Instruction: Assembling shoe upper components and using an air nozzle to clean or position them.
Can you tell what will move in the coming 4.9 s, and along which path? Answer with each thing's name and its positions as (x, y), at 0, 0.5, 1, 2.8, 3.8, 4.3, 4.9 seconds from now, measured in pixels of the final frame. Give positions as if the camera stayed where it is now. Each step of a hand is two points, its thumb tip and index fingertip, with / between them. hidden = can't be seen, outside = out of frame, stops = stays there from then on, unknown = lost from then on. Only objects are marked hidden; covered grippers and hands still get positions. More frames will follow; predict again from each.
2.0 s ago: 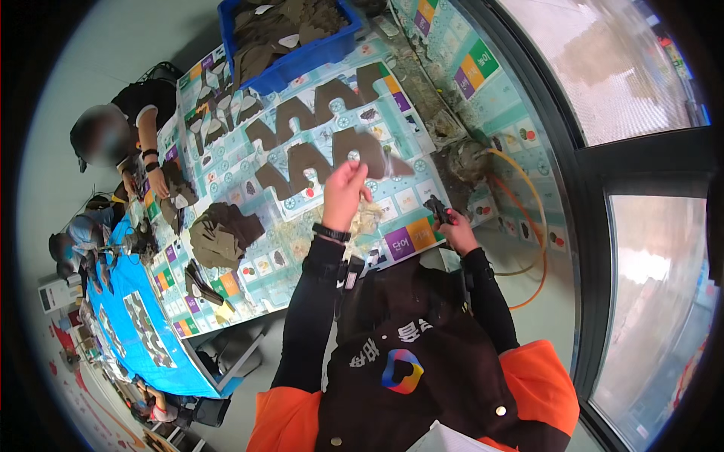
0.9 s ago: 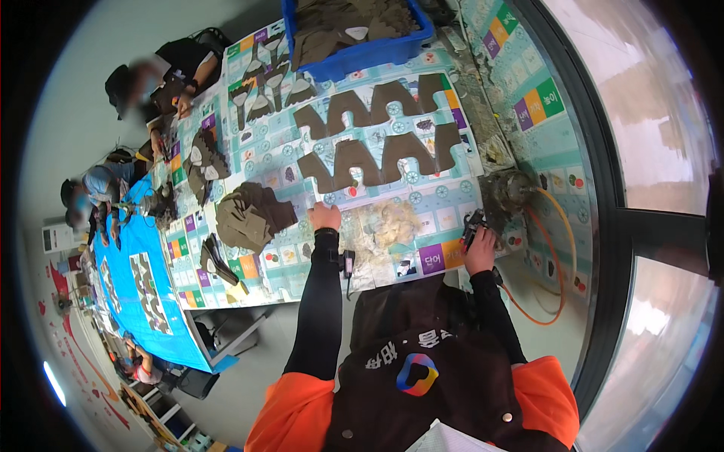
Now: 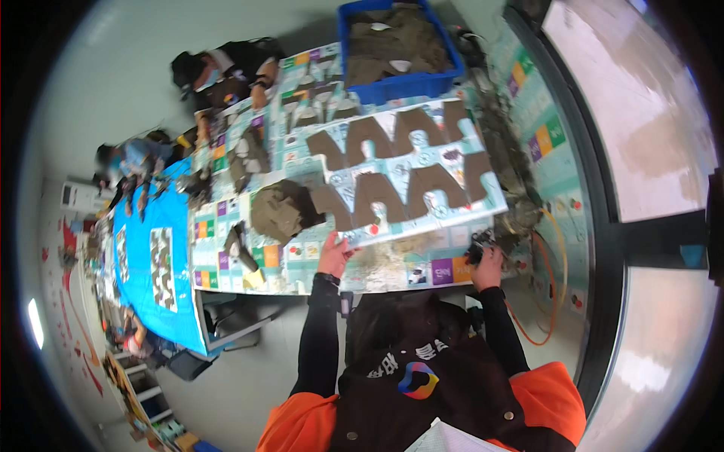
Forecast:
black spray gun with hose: (480, 246) (486, 260) stops
patterned board with brown fabric pieces: (405, 172) (292, 240) (195, 312) (143, 260) stops
brown V-shaped fabric piece: (457, 185) (366, 213) (227, 277) (158, 241) hidden hidden hidden
left hand: (346, 240)/(345, 231) (297, 316)/(293, 308) (246, 363)/(242, 360) (177, 301)/(179, 301) unknown
right hand: (474, 264)/(486, 249) (460, 257)/(457, 244) (353, 295)/(345, 288) (344, 322)/(354, 325) (369, 354)/(376, 353) (416, 361)/(417, 360) (415, 349)/(420, 347)

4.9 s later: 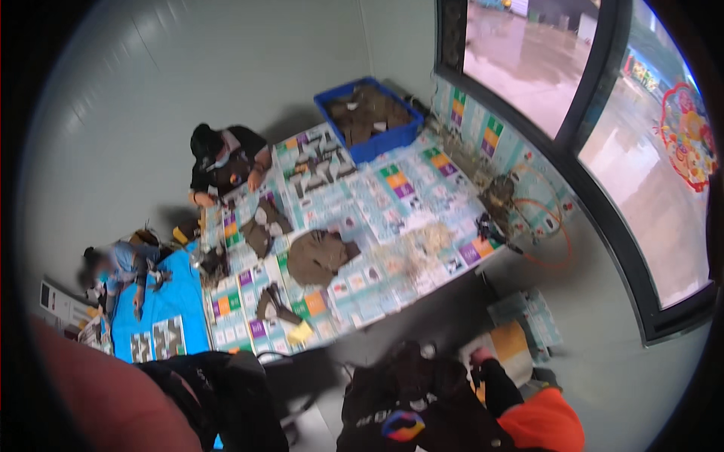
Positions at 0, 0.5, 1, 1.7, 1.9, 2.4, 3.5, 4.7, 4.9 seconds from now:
black spray gun with hose: (489, 228) (489, 228) (489, 228) (489, 228) (489, 228) (489, 228) (473, 223) (425, 223) (426, 225)
brown V-shaped fabric piece: hidden hidden (304, 266) (379, 270) (428, 250) (424, 256) stops
right hand: (469, 364)/(472, 361) (481, 355)/(483, 352) (493, 341)/(494, 340) (477, 295)/(477, 297) (462, 263)/(452, 269) (443, 253)/(444, 254) (481, 243)/(478, 232) (437, 240)/(436, 239) (438, 241)/(436, 240)

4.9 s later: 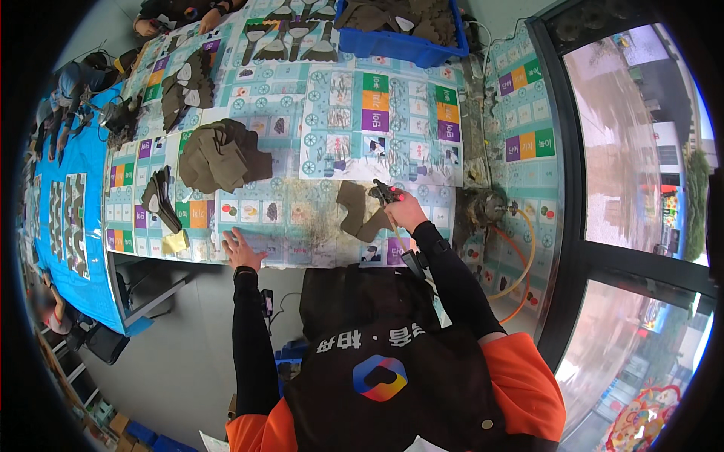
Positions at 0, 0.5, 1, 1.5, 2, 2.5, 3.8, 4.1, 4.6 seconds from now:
black spray gun with hose: (386, 193) (385, 202) (383, 214) (378, 227) (377, 235) (395, 224) (403, 242) (415, 245) (434, 244)
brown V-shaped fabric piece: (363, 217) (363, 217) (363, 217) (363, 217) (363, 217) (363, 217) (363, 217) (365, 217) (375, 86)
right hand: (389, 207)/(389, 203) (390, 216)/(390, 211) (388, 227)/(387, 219) (384, 241)/(381, 229) (380, 250)/(376, 236) (394, 239)/(391, 228) (401, 257)/(395, 247) (412, 261)/(408, 247) (431, 263)/(427, 251)

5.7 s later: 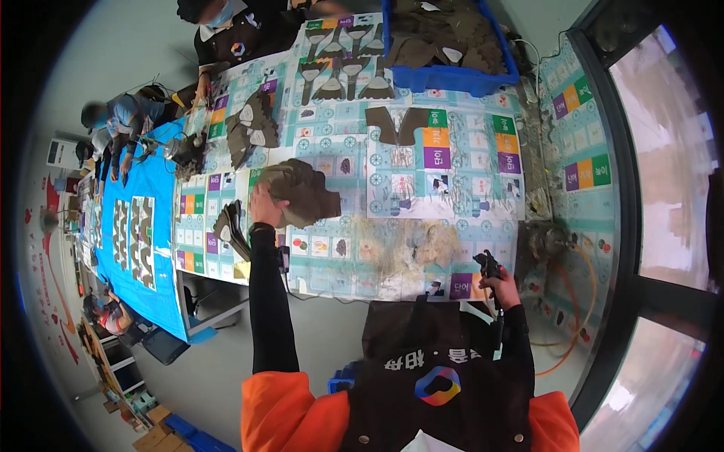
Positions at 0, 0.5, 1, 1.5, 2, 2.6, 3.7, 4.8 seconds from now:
black spray gun with hose: (488, 267) (482, 268) (488, 279) (464, 258) (450, 230) (448, 230) (445, 249) (441, 266)
brown V-shaped fabric piece: (283, 190) (358, 266) (430, 252) stops
left hand: (283, 199)/(269, 184) (357, 257)/(348, 255) (414, 254)/(409, 252) (371, 261)/(357, 246) (329, 288)/(302, 255) (330, 288)/(302, 255) unknown
right hand: (487, 280)/(487, 273) (481, 282)/(479, 276) (486, 291)/(486, 284) (466, 275)/(462, 266) (451, 246)/(452, 241) (451, 244)/(449, 238) (450, 262)/(449, 259) (445, 279)/(444, 273)

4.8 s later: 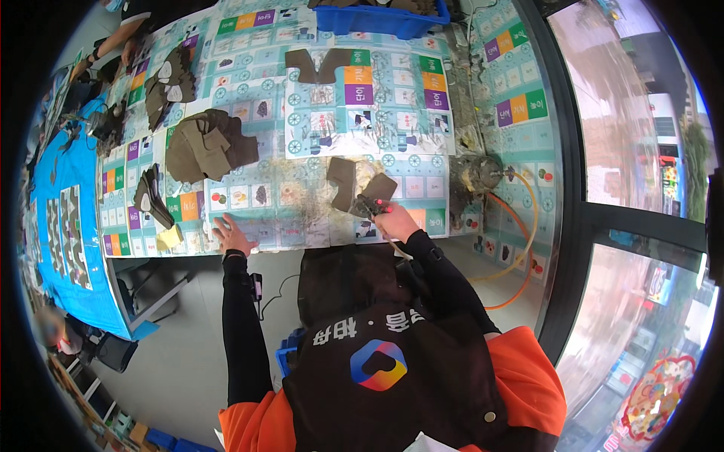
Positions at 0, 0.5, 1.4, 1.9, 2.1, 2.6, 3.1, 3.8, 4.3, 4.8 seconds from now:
black spray gun with hose: (370, 207) (381, 198) (401, 183) (378, 203) (373, 209) (374, 215) (420, 203) (418, 211) (417, 200) (421, 201)
brown V-shaped fabric piece: (356, 191) (356, 191) (356, 191) (356, 191) (356, 191) (356, 191) (354, 194) (309, 125) stops
brown V-shaped fabric piece: hidden hidden hidden hidden hidden hidden hidden hidden (197, 145) (208, 192)
right hand: (376, 220)/(374, 215) (386, 208)/(383, 203) (399, 196)/(398, 193) (383, 215)/(380, 202) (378, 223)/(373, 214) (379, 226)/(376, 222) (421, 220)/(418, 209) (421, 227)/(416, 217) (421, 217)/(414, 206) (422, 215)/(418, 206)

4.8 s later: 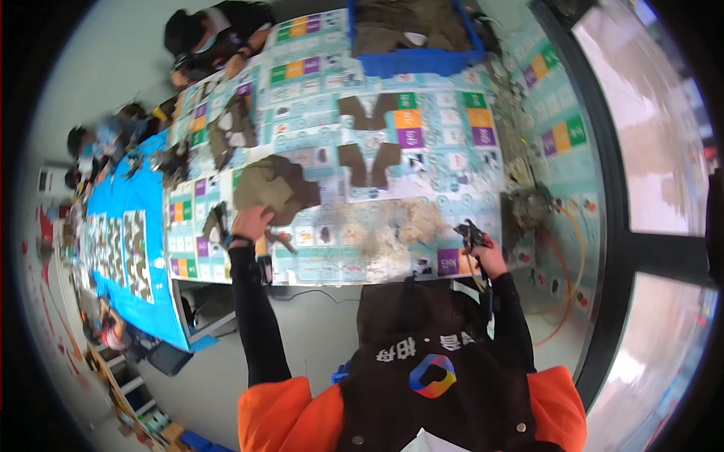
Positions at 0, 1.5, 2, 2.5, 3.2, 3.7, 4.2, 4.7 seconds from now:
black spray gun with hose: (472, 236) (437, 223) (428, 205) (426, 208) (428, 220) (428, 229) (427, 241) (429, 243)
brown V-shaped fabric piece: (271, 232) (409, 231) stops
left hand: (271, 214)/(265, 212) (317, 271)/(288, 243) (316, 280)/(288, 246) (315, 279)/(288, 245) unknown
right hand: (472, 250)/(469, 241) (444, 239)/(440, 231) (430, 218)/(429, 214) (431, 221)/(429, 218) (435, 233)/(435, 233) (436, 244)/(434, 242) (436, 254)/(434, 253) (436, 256)/(432, 254)

